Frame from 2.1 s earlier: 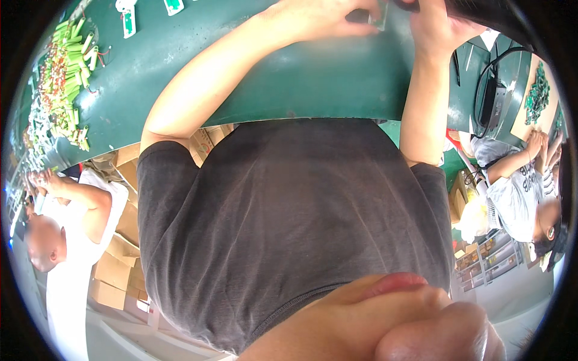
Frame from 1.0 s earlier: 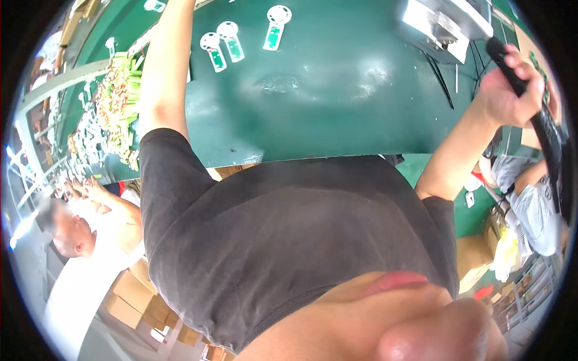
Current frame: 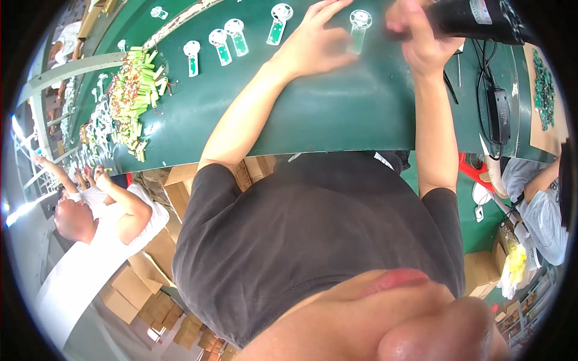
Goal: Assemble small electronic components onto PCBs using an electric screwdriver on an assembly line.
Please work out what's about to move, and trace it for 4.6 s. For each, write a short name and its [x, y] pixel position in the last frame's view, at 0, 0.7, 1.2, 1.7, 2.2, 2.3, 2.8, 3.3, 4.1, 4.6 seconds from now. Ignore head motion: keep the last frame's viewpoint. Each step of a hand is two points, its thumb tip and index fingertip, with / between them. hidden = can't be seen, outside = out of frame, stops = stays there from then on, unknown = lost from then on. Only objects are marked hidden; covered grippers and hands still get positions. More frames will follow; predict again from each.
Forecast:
black electric screwdriver: [461, 18] [423, 12] [432, 11] [435, 0] [483, 8] [472, 21] [414, 15] [415, 9] outside [513, 42]
white housing with green PCB: [359, 30] [363, 40] outside hidden hidden hidden hidden hidden hidden hidden
white housing with green PCB: [278, 23] [278, 23] [281, 23] [284, 22] [356, 45] [355, 50] [352, 54] [352, 58] hidden hidden
white housing with green PCB: [237, 37] [237, 37] [237, 37] [237, 37] [237, 37] [237, 37] [237, 37] [237, 37] [237, 37] [282, 45]
white housing with green PCB: [220, 47] [220, 47] [220, 47] [220, 47] [220, 47] [220, 47] [220, 47] [220, 47] [220, 47] [254, 46]
left hand: [355, 53]/[350, 36] [364, 64]/[358, 50] [350, 4]/outside [283, 29]/[299, 1] [364, 70]/[356, 50] [363, 76]/[363, 54] [359, 75]/[359, 62] [359, 73]/[358, 62] outside [295, 59]/[294, 23]
right hand: [408, 2]/outside [375, 3]/outside [382, 4]/outside [378, 9]/outside unknown

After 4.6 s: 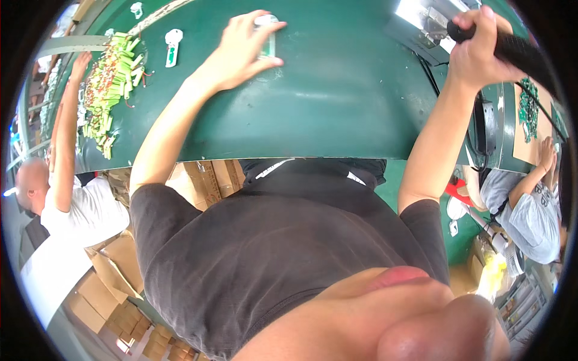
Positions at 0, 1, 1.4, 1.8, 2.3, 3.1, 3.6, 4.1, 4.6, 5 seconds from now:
black electric screwdriver: [510, 50] [441, 23] [472, 40] [476, 41] [455, 29] [427, 29] [421, 27] [413, 29] [431, 15] [487, 16]
white housing with green PCB: [268, 38] [352, 55] [360, 53] hidden hidden hidden hidden hidden hidden hidden
white housing with green PCB: [244, 40] [318, 52] [324, 46] [331, 40] [331, 40] [356, 65] [357, 65] [357, 65] [356, 52] [355, 48]
white housing with green PCB: hidden hidden hidden hidden [298, 24] [341, 66] [341, 67] [341, 69] [340, 61] [338, 55]
left hand: [278, 58]/[283, 20] [336, 76]/[354, 37] [355, 68]/[366, 22] outside [297, 35]/outside [354, 82]/[361, 54] [352, 81]/[353, 64] [352, 82]/[355, 64] [354, 82]/[359, 60] [358, 74]/[369, 28]
right hand: [481, 10]/[489, 16] [406, 1]/outside [440, 18]/[473, 6] [432, 16]/[474, 9] [411, 8]/outside [397, 12]/outside [384, 11]/outside [376, 14]/outside [387, 17]/outside unknown

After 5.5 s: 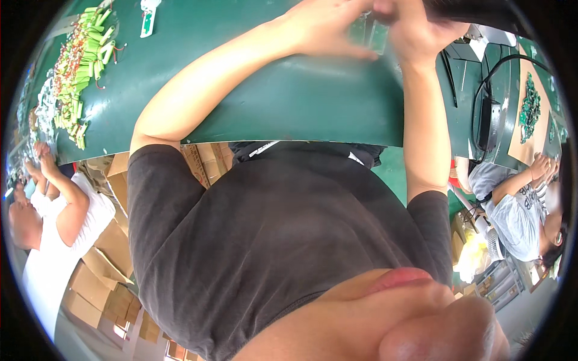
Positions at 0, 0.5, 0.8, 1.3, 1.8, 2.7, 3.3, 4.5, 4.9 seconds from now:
black electric screwdriver: [465, 9] [452, 1] [459, 1] outside [448, 2] [520, 56] [468, 21] outside [466, 10]
white housing with green PCB: hidden hidden hidden hidden hidden [362, 18] [363, 24] outside hidden

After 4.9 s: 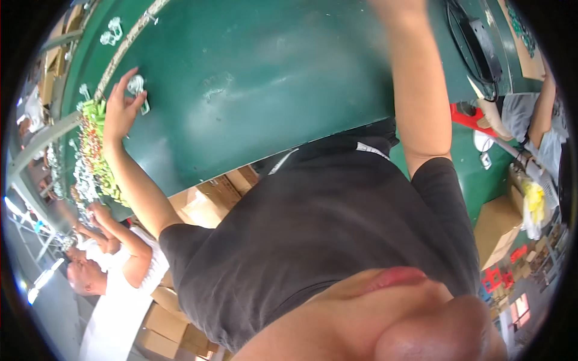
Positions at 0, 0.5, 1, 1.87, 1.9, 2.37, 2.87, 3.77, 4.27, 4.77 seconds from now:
black electric screwdriver: outside hidden outside outside outside outside outside [487, 41] [487, 41] outside
white housing with green PCB: [139, 93] [283, 32] [282, 40] [289, 29] [294, 31] [301, 41] [290, 28] hidden hidden hidden
left hand: [144, 93]/[139, 71] [299, 29]/[294, 2] [295, 52]/[291, 31] [300, 47]/[298, 27] [302, 46]/[298, 27] [303, 46]/[298, 25] [307, 45]/[295, 29] outside unknown

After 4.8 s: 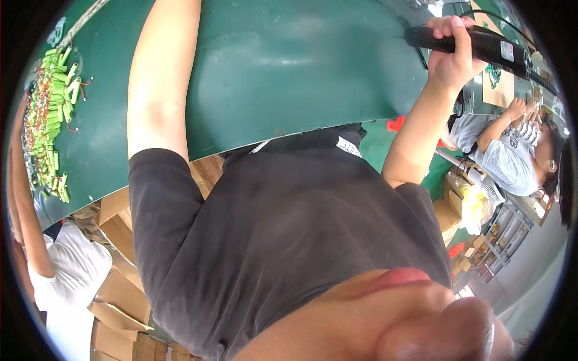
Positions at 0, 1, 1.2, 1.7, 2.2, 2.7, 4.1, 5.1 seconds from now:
black electric screwdriver: [479, 45] [462, 33] [471, 51] [480, 74] [484, 65] [488, 57] [503, 76] [477, 66]
right hand: [451, 19]/[457, 19] [433, 13]/[437, 6] [445, 31]/[448, 19] [461, 58]/[463, 47] unknown

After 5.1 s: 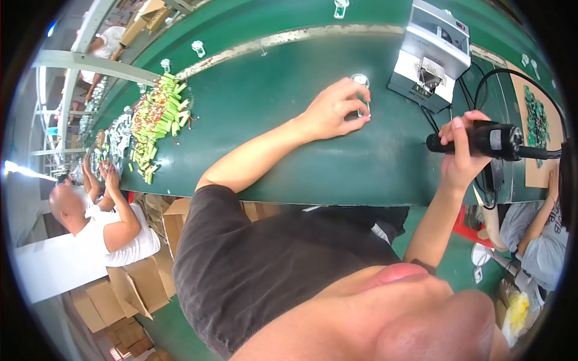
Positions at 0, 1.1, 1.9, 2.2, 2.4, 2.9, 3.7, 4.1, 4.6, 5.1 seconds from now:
black electric screwdriver: [483, 140] [432, 73] [407, 76] [414, 70] [414, 70] [393, 73] [353, 75] [388, 71] [436, 71] [472, 60]
white housing with green PCB: [361, 95] [371, 109] [372, 111] [372, 109] [371, 107] hidden hidden hidden hidden hidden
left hand: [361, 115]/[360, 109] [368, 129]/[371, 111] [370, 130]/[372, 112] [371, 129]/[373, 111] [370, 128]/[370, 110] [325, 63]/[317, 45] [276, 26]/[270, 24] [319, 50]/[318, 41] [361, 109]/[357, 101] [368, 121]/[364, 107]
right hand: [452, 118]/[466, 109] [432, 38]/[436, 34] [386, 64]/[392, 57] [399, 54]/[405, 52] [391, 61]/[397, 54] [365, 67]/[377, 49] [350, 84]/[351, 49] [353, 78]/[359, 38] [403, 61]/[402, 55] [451, 43]/[458, 38]

